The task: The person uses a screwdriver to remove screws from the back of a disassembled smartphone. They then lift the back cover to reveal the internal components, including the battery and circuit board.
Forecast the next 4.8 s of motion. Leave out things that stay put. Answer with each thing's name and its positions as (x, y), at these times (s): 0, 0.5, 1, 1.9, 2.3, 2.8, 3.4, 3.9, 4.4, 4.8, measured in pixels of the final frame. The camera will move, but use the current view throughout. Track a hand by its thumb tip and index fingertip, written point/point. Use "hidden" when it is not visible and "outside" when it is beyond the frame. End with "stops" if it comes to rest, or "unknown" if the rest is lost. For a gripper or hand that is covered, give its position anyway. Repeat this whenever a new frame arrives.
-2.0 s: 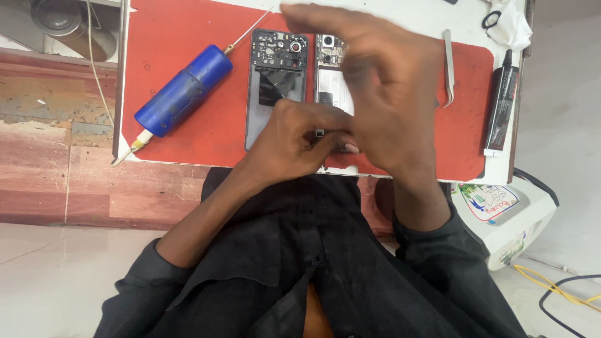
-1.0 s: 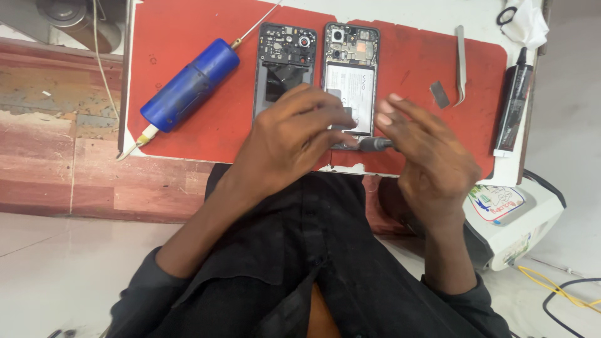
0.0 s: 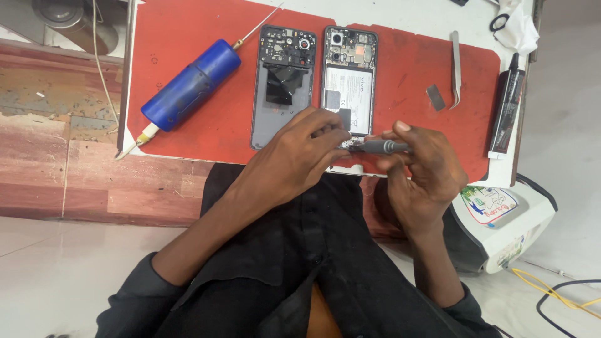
grey precision screwdriver: (383, 146) (382, 145) (374, 145) (409, 134) (414, 128) (394, 129) (389, 127) (383, 133) (369, 137) (363, 124)
left hand: (340, 157)/(347, 133) (345, 158)/(347, 137) (347, 160)/(347, 139) (353, 157)/(353, 140) (343, 146)/(345, 132) (303, 127)/(296, 110) (335, 161)/(342, 123) (339, 150)/(351, 119) (363, 143)/(377, 74) (360, 122)/(374, 111)
right hand: (398, 146)/(403, 124) (411, 140)/(406, 118) (392, 143)/(391, 119) (405, 134)/(459, 97) (409, 130)/(470, 96) (388, 131)/(428, 98) (395, 131)/(426, 99) (361, 137)/(393, 103) (356, 142)/(369, 104) (364, 131)/(376, 103)

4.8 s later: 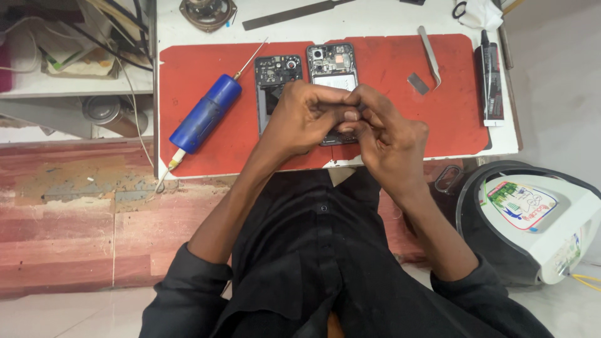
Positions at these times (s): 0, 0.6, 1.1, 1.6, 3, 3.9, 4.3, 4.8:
grey precision screwdriver: (353, 111) (350, 102) (359, 112) (356, 116) (361, 116) (366, 117) (377, 112) (375, 116)
left hand: (351, 110)/(360, 101) (342, 107)/(351, 77) (354, 106)/(360, 101) (339, 93)/(352, 78) (304, 108)/(302, 95) (342, 137)/(340, 119) (341, 133)/(339, 122) (295, 118)/(284, 113)
right hand: (356, 118)/(357, 88) (360, 114)/(341, 85) (371, 111)/(352, 90) (371, 111)/(349, 96) (394, 110)/(366, 71) (387, 119)/(381, 77) (372, 113)/(405, 74) (373, 119)/(398, 75)

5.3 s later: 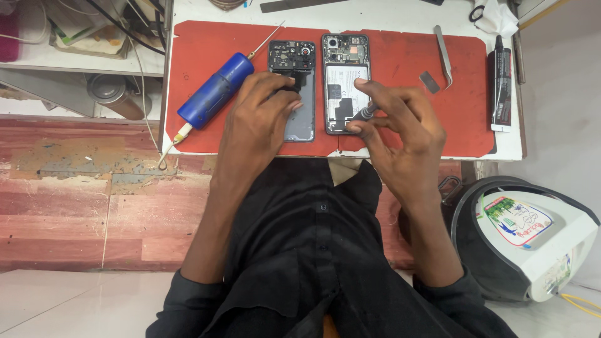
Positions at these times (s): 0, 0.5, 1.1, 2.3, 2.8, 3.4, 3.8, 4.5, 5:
grey precision screwdriver: (367, 112) (365, 107) (361, 102) (368, 107) (370, 106) (374, 110) (375, 102) (374, 114) (370, 105)
left hand: (299, 104)/(296, 95) (352, 103)/(364, 76) (367, 100)/(372, 88) (361, 111)/(372, 103) (365, 113)/(377, 95) (369, 112)/(374, 102) (373, 109)/(378, 94) (367, 116)/(379, 106) (372, 116)/(380, 102)
right hand: (356, 120)/(364, 82) (363, 111)/(364, 81) (373, 107)/(361, 91) (360, 120)/(371, 78) (354, 115)/(368, 81) (364, 115)/(374, 86) (373, 112)/(373, 88) (362, 119)/(365, 101) (377, 114)/(372, 95)

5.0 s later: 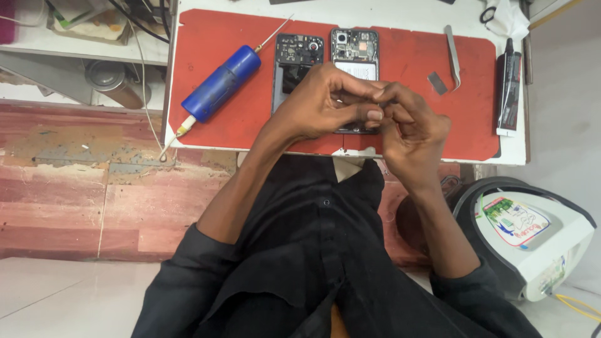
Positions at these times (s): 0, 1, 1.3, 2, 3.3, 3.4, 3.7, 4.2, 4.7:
grey precision screwdriver: (378, 107) (381, 108) (372, 118) (370, 115) (373, 112) (374, 112) (379, 112) (377, 117) (371, 113)
left hand: (380, 118)/(389, 104) (379, 118)/(388, 101) (373, 125)/(381, 101) (373, 122)/(381, 121) (363, 118)/(381, 114) (372, 120)/(381, 115) (366, 112)/(387, 98) (374, 120)/(383, 99) (363, 116)/(378, 100)
right hand: (385, 115)/(380, 96) (385, 115)/(380, 92) (390, 117)/(376, 104) (377, 116)/(373, 108) (377, 111)/(372, 101) (377, 113)/(374, 104) (381, 112)/(382, 102) (384, 118)/(377, 107) (394, 116)/(371, 105)

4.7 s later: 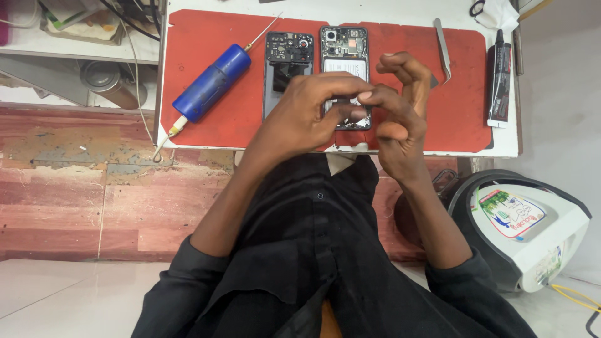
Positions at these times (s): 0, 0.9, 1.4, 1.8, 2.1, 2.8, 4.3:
left hand: (353, 108)/(369, 91) (347, 113)/(371, 94) (353, 121)/(364, 94) (356, 105)/(373, 88) (356, 113)/(368, 92) (353, 123)/(364, 96) (313, 76)/(321, 67)
right hand: (384, 107)/(361, 96) (391, 115)/(360, 99) (380, 112)/(361, 101) (384, 108)/(360, 96) (382, 106)/(361, 95) (374, 114)/(357, 101) (360, 112)/(373, 94)

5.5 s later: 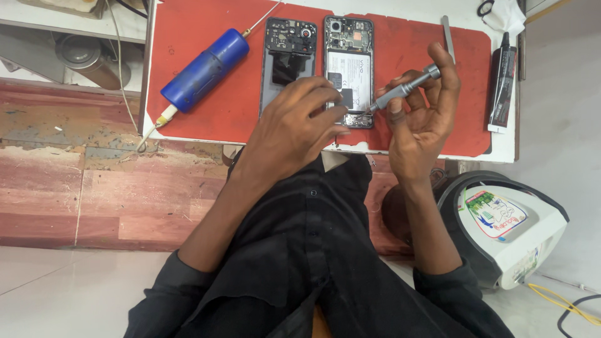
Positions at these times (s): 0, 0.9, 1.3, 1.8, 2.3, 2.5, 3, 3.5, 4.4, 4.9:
grey precision screwdriver: (402, 90) (403, 100) (388, 98) (372, 109) (374, 112) hidden hidden hidden hidden hidden
left hand: (346, 134)/(341, 111) (337, 135)/(337, 125) (334, 132)/(327, 123) (342, 112)/(348, 100) (350, 111)/(376, 112) (348, 109)/(364, 112) (346, 105)/(361, 115) (355, 109)/(364, 114) (349, 113)/(366, 117) (351, 134)/(359, 124)
right hand: (387, 97)/(434, 57) (389, 103)/(431, 70) (376, 105)/(416, 68) (364, 114)/(383, 83) (369, 16)/(363, 12) (305, 30)/(313, 26) (301, 34)/(343, 89) (302, 44)/(343, 85) (308, 52)/(350, 101) (294, 80)/(315, 105)

